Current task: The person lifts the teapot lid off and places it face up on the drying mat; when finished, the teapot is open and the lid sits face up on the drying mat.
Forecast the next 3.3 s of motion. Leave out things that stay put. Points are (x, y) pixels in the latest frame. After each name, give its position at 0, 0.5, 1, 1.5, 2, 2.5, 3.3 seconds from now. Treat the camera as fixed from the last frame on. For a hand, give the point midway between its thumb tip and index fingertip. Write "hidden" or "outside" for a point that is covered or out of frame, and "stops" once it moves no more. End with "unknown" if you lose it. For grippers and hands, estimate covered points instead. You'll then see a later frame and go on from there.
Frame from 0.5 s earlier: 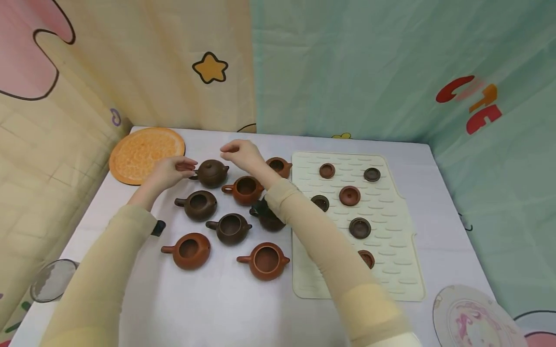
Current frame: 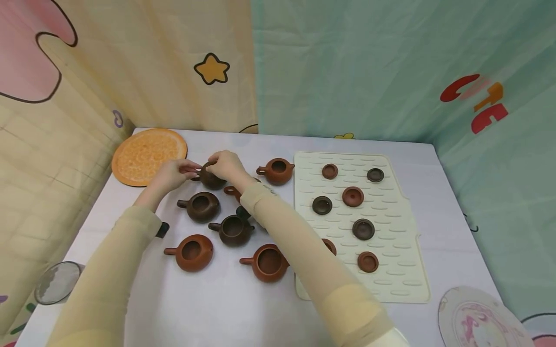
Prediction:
dark brown teapot lid: (211, 170) (210, 167) (208, 161) (266, 149) (366, 174) (393, 195) (385, 200)
right hand: (205, 163) (205, 167) (209, 156) (267, 147) (367, 164) (395, 185) (388, 191)

